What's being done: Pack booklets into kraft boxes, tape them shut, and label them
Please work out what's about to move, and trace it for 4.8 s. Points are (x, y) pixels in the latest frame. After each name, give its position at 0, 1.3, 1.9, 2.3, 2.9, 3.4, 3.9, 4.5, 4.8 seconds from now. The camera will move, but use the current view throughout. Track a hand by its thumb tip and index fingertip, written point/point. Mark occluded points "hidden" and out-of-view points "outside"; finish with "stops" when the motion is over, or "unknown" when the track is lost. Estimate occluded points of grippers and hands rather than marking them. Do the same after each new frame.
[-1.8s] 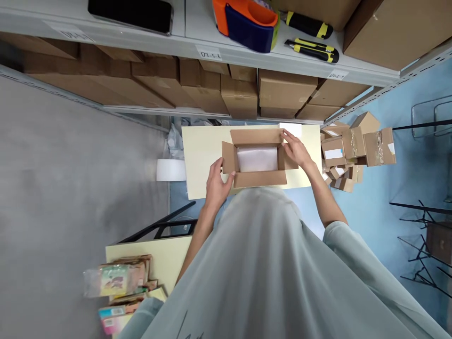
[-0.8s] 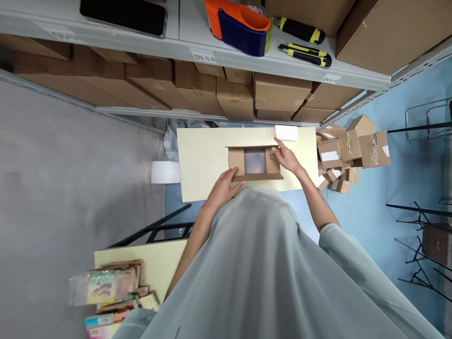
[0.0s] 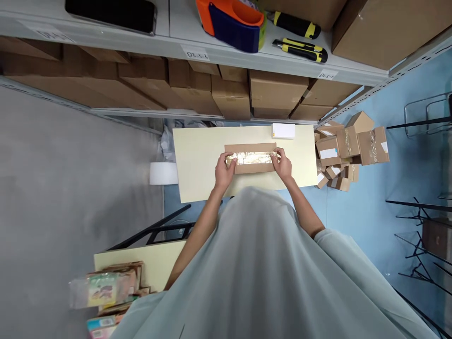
orange and blue tape dispenser: (232, 24) (232, 24) (229, 13) (230, 25) (250, 155) (251, 157) (252, 160) (251, 162) (249, 164)
right hand: (271, 154)/(273, 152) (270, 114)/(274, 101) (217, 30)/(238, 13) (223, 44)/(243, 29) (250, 163)/(256, 159) (254, 166)/(258, 162) (253, 166)/(258, 163) (252, 169)/(259, 164) (249, 172)/(259, 167)

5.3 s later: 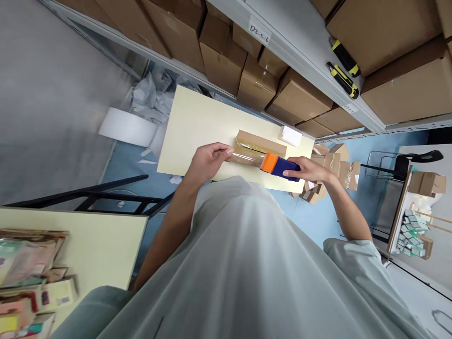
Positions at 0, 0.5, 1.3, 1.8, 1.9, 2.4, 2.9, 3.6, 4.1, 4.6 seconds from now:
orange and blue tape dispenser: (280, 167) (270, 156) (263, 152) (262, 154) (263, 154) (268, 156) (307, 164) (301, 165) stops
left hand: (234, 148)/(232, 150) (230, 141)/(227, 141) (239, 145)/(235, 144) (245, 156)/(240, 133) (252, 169)/(247, 137) (255, 165)/(246, 139) (254, 169)/(243, 138) (252, 168)/(240, 138) (257, 166)/(241, 138) (253, 167)/(239, 138)
right hand: (281, 175)/(286, 174) (268, 164)/(278, 162) (256, 158)/(268, 157) (256, 160)/(267, 159) (256, 160)/(267, 159) (262, 163)/(274, 162) (302, 171)/(309, 171) (297, 170)/(304, 170) stops

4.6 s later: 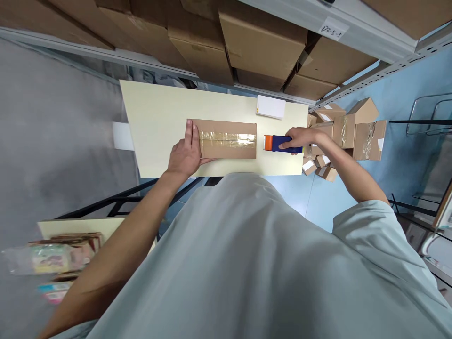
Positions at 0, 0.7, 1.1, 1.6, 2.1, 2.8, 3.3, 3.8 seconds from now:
kraft cardboard box: (224, 139) (225, 140) (227, 142) (229, 142) (227, 139) (223, 140) (225, 139) (217, 125)
orange and blue tape dispenser: (283, 144) (279, 139) outside outside outside stops
left hand: (222, 158)/(196, 125) (220, 161)/(197, 126) (213, 157)/(200, 127) (213, 157)/(200, 126) (218, 158)/(199, 126) (225, 160)/(224, 138) (206, 137)/(201, 130) (190, 146)/(184, 130)
right hand: (277, 152)/(288, 152) (276, 143)/(282, 142) outside outside outside (234, 153)/(237, 137) (243, 141)/(257, 131) (246, 151)/(252, 138)

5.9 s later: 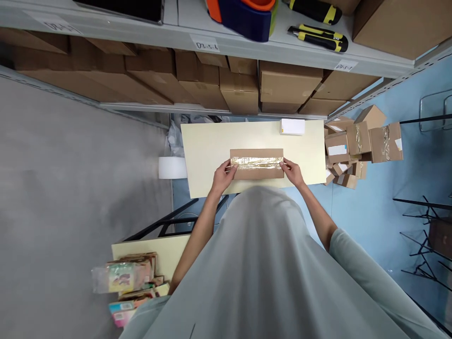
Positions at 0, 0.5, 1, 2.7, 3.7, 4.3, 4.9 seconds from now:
kraft cardboard box: (257, 163) (261, 153) stops
white adhesive label with yellow mark: hidden hidden hidden (299, 124) hidden (280, 153) (254, 167)
left hand: (237, 164)/(235, 159) (240, 170)/(238, 163) (237, 169)/(234, 154) (299, 105)/(298, 117) (297, 133)/(300, 122) (286, 160)/(280, 162) (243, 162)/(243, 166)
right hand: (280, 161)/(277, 158) (283, 168)/(282, 162) (286, 168)/(285, 162) (302, 117)/(303, 118) unknown

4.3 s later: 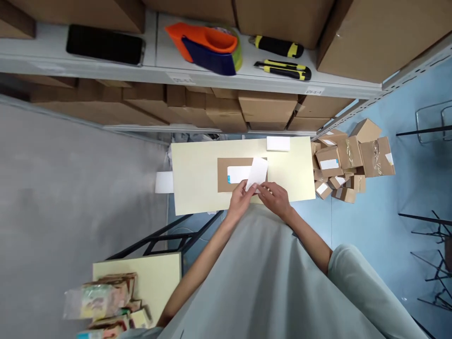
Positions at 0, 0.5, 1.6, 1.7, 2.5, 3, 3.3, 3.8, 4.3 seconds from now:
white adhesive label with yellow mark: (257, 174) (222, 192) (226, 187) (227, 187) (213, 199) (219, 190) (213, 184) (212, 194) (195, 194)
white label backing paper: hidden hidden hidden hidden hidden (212, 190) (187, 183) (147, 164) (110, 146)
left hand: (258, 183)/(257, 183) (207, 188)/(214, 189) (198, 194)/(203, 194) (200, 195)/(203, 196) (212, 199)/(215, 200) (200, 193)/(201, 195) (168, 188)/(171, 190) unknown
right hand: (256, 193)/(253, 191) (233, 189)/(241, 185) (234, 193)/(242, 186) (237, 192)/(244, 185) (207, 200)/(212, 199) (229, 191)/(233, 193) (226, 189)/(231, 191) (211, 200)/(216, 202) (200, 199)/(209, 202)

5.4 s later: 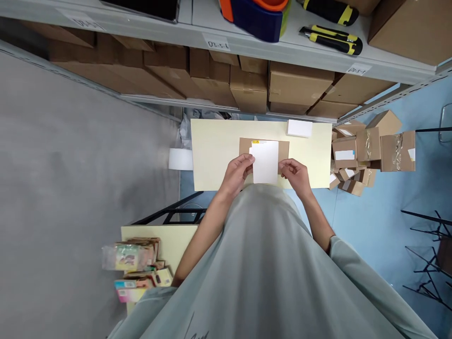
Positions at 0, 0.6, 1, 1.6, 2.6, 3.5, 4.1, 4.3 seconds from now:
white adhesive label with yellow mark: (265, 162) (267, 158) (263, 161) (251, 178) (269, 163) (263, 164) (264, 157) (263, 154)
left hand: (256, 158)/(251, 163) (259, 157)/(254, 161) (254, 158)/(251, 159) (249, 173)/(249, 166) (246, 162)/(251, 165) (255, 166)/(252, 168) (267, 163)/(264, 172) (264, 161)/(264, 169)
right hand: (277, 164)/(279, 166) (277, 162)/(279, 165) (273, 165)/(275, 168) (266, 182)/(261, 184) (278, 156)/(283, 169) (269, 164)/(275, 170) (270, 148)/(269, 151) (266, 147)/(267, 148)

